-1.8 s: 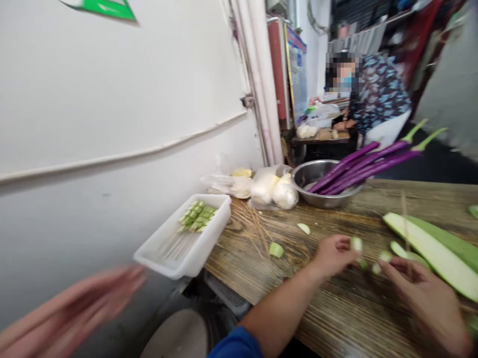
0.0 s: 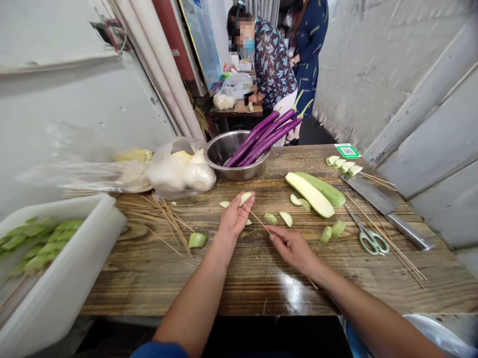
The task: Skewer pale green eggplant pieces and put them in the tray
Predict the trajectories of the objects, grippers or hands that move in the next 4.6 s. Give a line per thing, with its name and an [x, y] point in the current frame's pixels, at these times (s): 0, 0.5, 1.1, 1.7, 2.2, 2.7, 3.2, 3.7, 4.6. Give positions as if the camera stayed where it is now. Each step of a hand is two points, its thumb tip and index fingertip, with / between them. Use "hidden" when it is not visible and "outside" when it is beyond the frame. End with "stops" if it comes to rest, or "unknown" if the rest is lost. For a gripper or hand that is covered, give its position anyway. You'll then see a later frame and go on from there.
bamboo skewer: [270, 234] [272, 232] [272, 231] [265, 234] [270, 235] [267, 234] [269, 233] [271, 232] [280, 241]
pale green eggplant piece: [245, 198] [246, 198] [248, 199] [249, 201] [251, 201] [254, 202] [258, 205] [260, 206] [273, 215]
right hand: [272, 237]/[261, 228] [273, 234]/[264, 228] [273, 235]/[264, 229] [269, 237]/[261, 237] [265, 233]/[262, 234] [267, 233]/[261, 236] [268, 233]/[260, 238] [269, 232]/[264, 240] [273, 221]/[269, 231]

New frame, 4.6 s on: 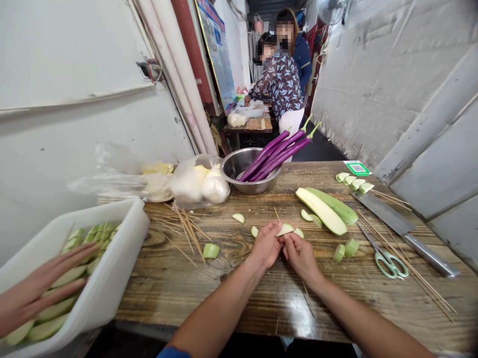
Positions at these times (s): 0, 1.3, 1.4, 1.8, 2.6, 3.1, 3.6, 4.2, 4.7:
bamboo skewer: [291, 257] [292, 247] [292, 247] [286, 250] [285, 246] [285, 250] [287, 250] [290, 248] [295, 247]
pale green eggplant piece: [285, 230] [289, 228] [289, 229] [278, 234] [279, 238] [278, 238] [280, 240] [283, 235] [290, 229]
pale green eggplant piece: [238, 218] [238, 218] [239, 219] [257, 202] [261, 207] [261, 209] [265, 213] [275, 221] [283, 219]
left hand: [283, 224]/[286, 224] [237, 223]/[246, 212] [239, 224]/[246, 215] [262, 210]/[258, 201] [258, 207]/[259, 205] [258, 207]/[259, 205] [264, 211]/[265, 210] [273, 218]/[274, 217] [282, 216]/[283, 216]
right hand: [284, 236]/[280, 245] [288, 235]/[283, 241] [287, 236]/[282, 242] [282, 242]/[277, 250] [281, 245]/[277, 254] [281, 245]/[277, 255] [284, 247]/[279, 257] [285, 243]/[282, 252] [288, 238]/[283, 244]

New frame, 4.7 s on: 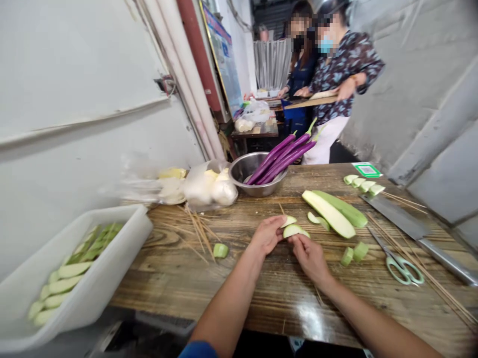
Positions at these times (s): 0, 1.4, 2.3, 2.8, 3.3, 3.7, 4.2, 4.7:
bamboo skewer: [300, 249] [330, 236] [292, 252] [292, 252] [293, 252] [296, 251] [300, 253] [355, 252]
pale green eggplant piece: [295, 231] [328, 214] [285, 239] [286, 240] [286, 239] [289, 239] [292, 235] [349, 236]
pale green eggplant piece: [288, 221] [325, 203] [279, 231] [279, 232] [280, 231] [283, 230] [287, 226] [342, 220]
pale green eggplant piece: hidden [307, 233] [265, 209] [266, 210] [270, 211] [276, 214] [285, 217] [338, 208]
pale green eggplant piece: [347, 256] [347, 256] [347, 256] [347, 256] [347, 256] [347, 256] [347, 256] [319, 236]
left hand: [287, 218]/[288, 218] [305, 235]/[304, 228] [262, 208]/[262, 207] [264, 209]/[264, 207] [267, 210]/[267, 209] [274, 213]/[274, 211] [282, 215]/[285, 215] [324, 245]/[322, 233]
right hand: [293, 240]/[289, 245] [327, 219]/[318, 224] [289, 247]/[285, 256] [289, 247]/[284, 255] [290, 246]/[286, 255] [292, 246]/[288, 255] [294, 242]/[288, 249] [355, 251]/[342, 254]

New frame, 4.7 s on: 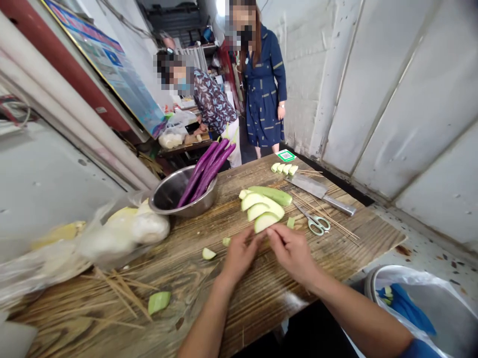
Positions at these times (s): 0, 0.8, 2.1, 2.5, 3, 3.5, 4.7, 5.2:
bamboo skewer: [272, 234] [260, 249] [230, 259] [230, 259] [231, 257] [229, 247] stops
pale green eggplant piece: [265, 222] [252, 240] [220, 251] [220, 250] [223, 249] [223, 238] [225, 243] [226, 244]
pale green eggplant piece: [257, 211] [242, 233] [211, 246] [213, 246] [215, 243] [217, 230] [218, 232] [218, 238]
pale green eggplant piece: [251, 201] [235, 224] [205, 241] [207, 240] [209, 237] [211, 223] [210, 227] [210, 228]
pale green eggplant piece: [258, 228] [216, 220] [200, 230] [203, 230] [209, 230] [208, 217] [208, 220] [206, 222]
left hand: [258, 237]/[254, 226] [218, 223]/[219, 221] [194, 228]/[195, 228] [196, 228]/[198, 227] [203, 227]/[208, 226] [209, 225]/[216, 223] [216, 227]/[220, 226] [207, 226]/[216, 224]
right hand: [270, 234]/[264, 240] [260, 249]/[261, 263] [228, 260]/[227, 270] [229, 260]/[228, 270] [231, 257]/[233, 270] [230, 249]/[227, 256] [230, 251]/[228, 261] [231, 251]/[229, 262]

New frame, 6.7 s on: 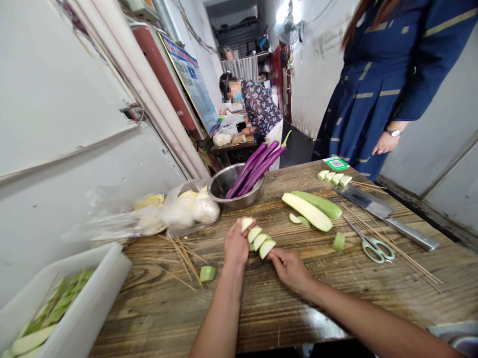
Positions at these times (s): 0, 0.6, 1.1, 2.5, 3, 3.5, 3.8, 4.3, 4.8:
bamboo skewer: [272, 255] [272, 252] [271, 243] hidden hidden hidden hidden hidden hidden
pale green eggplant piece: [267, 249] [268, 246] [267, 236] hidden hidden hidden hidden hidden hidden
pale green eggplant piece: [260, 241] [261, 239] [262, 228] hidden hidden hidden hidden hidden hidden
pale green eggplant piece: [254, 234] [256, 232] [257, 219] hidden hidden hidden hidden hidden hidden
pale green eggplant piece: [246, 224] [252, 225] [251, 212] hidden hidden hidden hidden hidden hidden
pale green eggplant piece: [294, 219] [294, 219] [294, 219] [294, 219] [294, 219] [294, 219] [294, 219] [294, 219] [284, 225]
pale green eggplant piece: [305, 222] [305, 222] [305, 222] [305, 222] [305, 222] [305, 222] [305, 222] [305, 222] [293, 229]
bamboo skewer: hidden hidden hidden hidden hidden hidden hidden [396, 250] [353, 248]
left hand: [242, 218]/[246, 219] [248, 219]/[254, 219] [257, 219]/[261, 216] unknown
right hand: [273, 256]/[269, 266] [273, 254]/[269, 264] [271, 249]/[267, 253] [265, 266]/[265, 268] [300, 247]/[298, 256] [395, 251]/[398, 254] [402, 247]/[405, 253] [409, 250]/[414, 251] [374, 269]/[374, 270]

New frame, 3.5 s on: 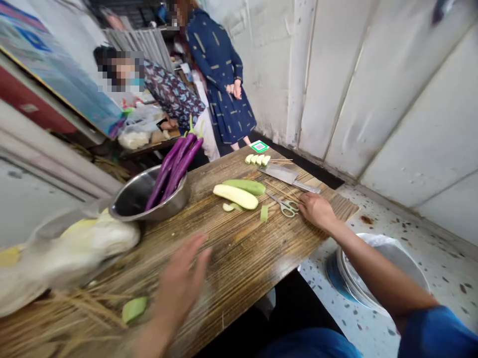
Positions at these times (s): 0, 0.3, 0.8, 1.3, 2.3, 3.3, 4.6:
pale green eggplant piece: [264, 213] [264, 213] [264, 213] [264, 213] [264, 213] [215, 232] [171, 226]
pale green eggplant piece: [228, 207] [228, 207] [228, 207] [218, 216] [195, 237] [208, 226] [208, 226]
pale green eggplant piece: [238, 207] [238, 207] [238, 207] [227, 217] [200, 243] hidden [224, 224]
bamboo skewer: hidden hidden [301, 203] [272, 214] [211, 205] [203, 206] [194, 222]
left hand: [228, 237]/[228, 222] [275, 212]/[275, 203] [223, 234]/[226, 224] [238, 210]/[233, 207] [200, 249]/[201, 241] [219, 242]/[209, 226] [165, 227]/[169, 222]
right hand: [300, 205]/[302, 205] [303, 200]/[307, 203] [307, 201]/[310, 200] [285, 224]/[286, 225] [229, 218]/[223, 216] [206, 234]/[210, 232] [212, 238]/[207, 233]

